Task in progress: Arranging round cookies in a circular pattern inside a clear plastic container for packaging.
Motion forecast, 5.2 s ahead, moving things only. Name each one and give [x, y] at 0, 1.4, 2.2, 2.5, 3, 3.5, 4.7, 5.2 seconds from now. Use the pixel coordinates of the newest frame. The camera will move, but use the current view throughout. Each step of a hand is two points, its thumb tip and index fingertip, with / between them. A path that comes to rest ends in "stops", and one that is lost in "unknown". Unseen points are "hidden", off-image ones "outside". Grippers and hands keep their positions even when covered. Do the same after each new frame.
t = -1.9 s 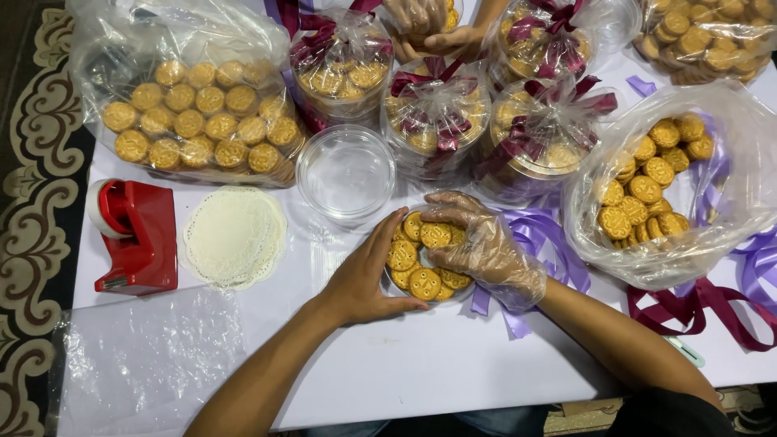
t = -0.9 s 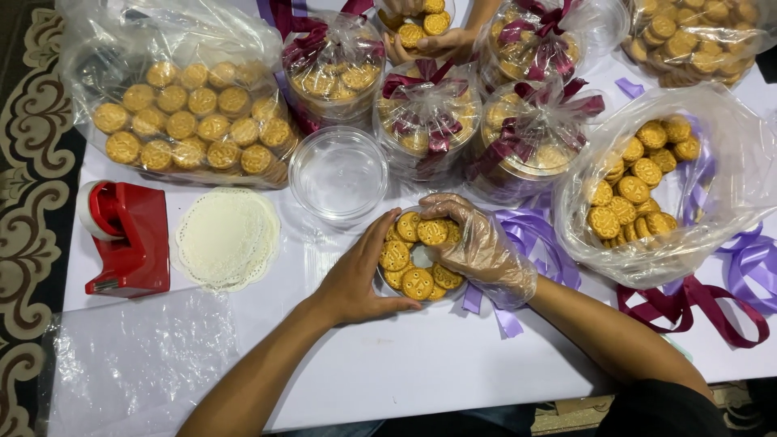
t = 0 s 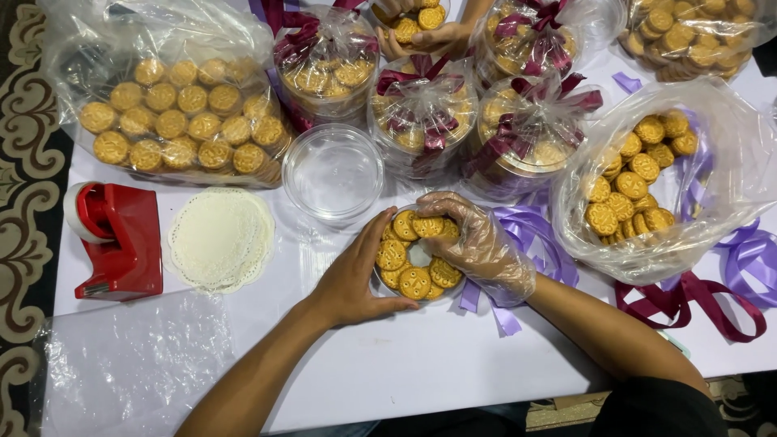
right hand: [425, 239]/[421, 211] [453, 250]/[432, 234] [448, 247]/[428, 216] [450, 247]/[431, 218] [450, 249]/[430, 227] [446, 252]/[438, 231] [613, 171]/[631, 154] [613, 155]/[644, 140]

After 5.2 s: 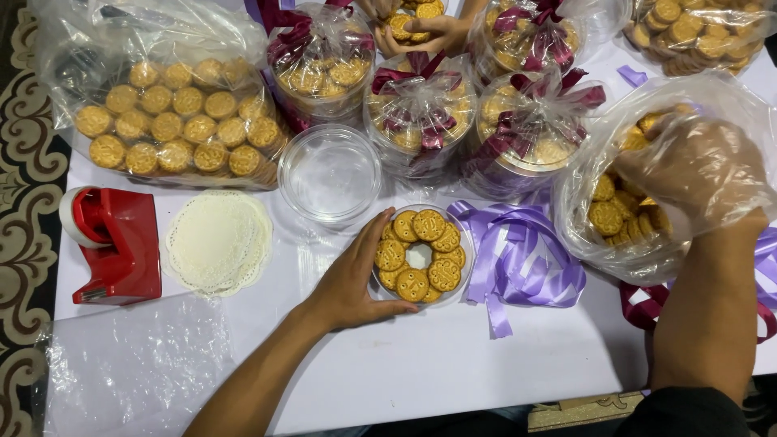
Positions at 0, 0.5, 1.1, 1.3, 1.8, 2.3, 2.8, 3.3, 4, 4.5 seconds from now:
round golden cookie: [429, 225] [429, 225] hidden hidden hidden hidden [427, 227] [443, 238] stops
round golden cookie: hidden [506, 195] [393, 245] [394, 244] [389, 240] [386, 239] [403, 226] stops
right hand: [617, 152]/[650, 136] [501, 200]/[514, 175] [409, 255]/[398, 230] [409, 253]/[393, 226] [404, 248]/[393, 231] [400, 250]/[392, 228] [416, 244]/[417, 221] [428, 247]/[418, 200] [528, 165]/[530, 163] [659, 146]/[651, 130]

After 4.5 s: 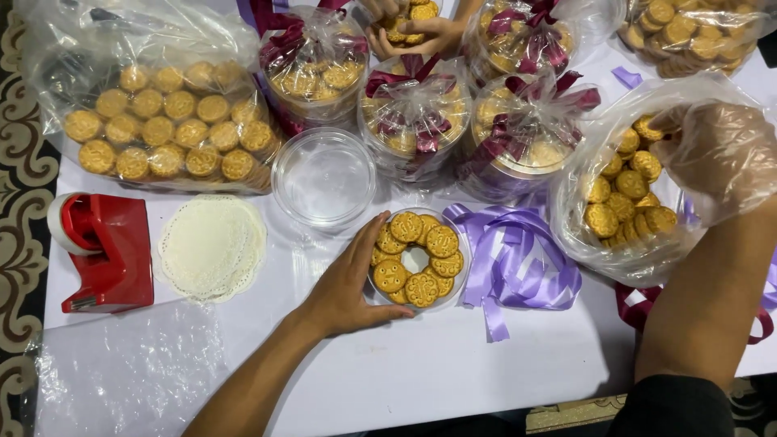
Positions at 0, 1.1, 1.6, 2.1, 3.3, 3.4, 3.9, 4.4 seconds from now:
round golden cookie: hidden [660, 124] [495, 172] [388, 259] stops
right hand: [653, 147]/[646, 131] [664, 143]/[673, 114] [492, 194]/[503, 183] [398, 275]/[392, 252] [397, 265]/[394, 252] [398, 264]/[395, 251] [400, 254]/[397, 244] [405, 248]/[400, 238]

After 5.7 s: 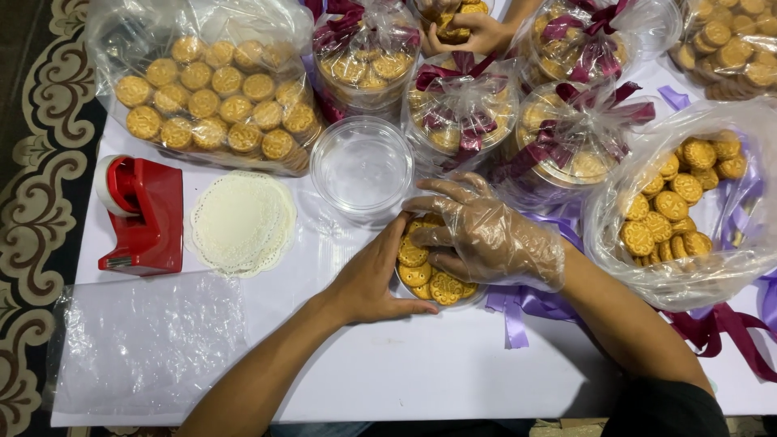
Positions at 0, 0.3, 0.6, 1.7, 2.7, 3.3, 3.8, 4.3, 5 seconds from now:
round golden cookie: [413, 250] [413, 250] [413, 249] [422, 232] [435, 227] [434, 226] [434, 226] [435, 224] [472, 238]
right hand: [430, 257]/[419, 243] [428, 255]/[418, 242] [429, 262]/[421, 251] [456, 228]/[455, 226] [428, 246]/[429, 221] [430, 247]/[428, 218] [431, 246]/[425, 221] [431, 252]/[424, 231] [510, 205]/[501, 201]

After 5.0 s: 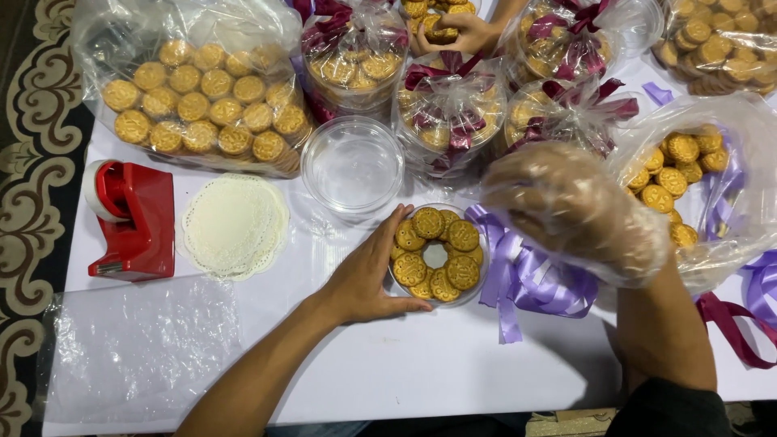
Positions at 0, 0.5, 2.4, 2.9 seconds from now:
round golden cookie: hidden hidden [701, 119] [411, 251]
left hand: [429, 314]/[403, 207] [429, 311]/[404, 205] [427, 312]/[402, 205] [427, 315]/[386, 201]
right hand: [499, 201]/[490, 197] [691, 158]/[701, 163] [666, 143]/[681, 124] [417, 264]/[413, 247]

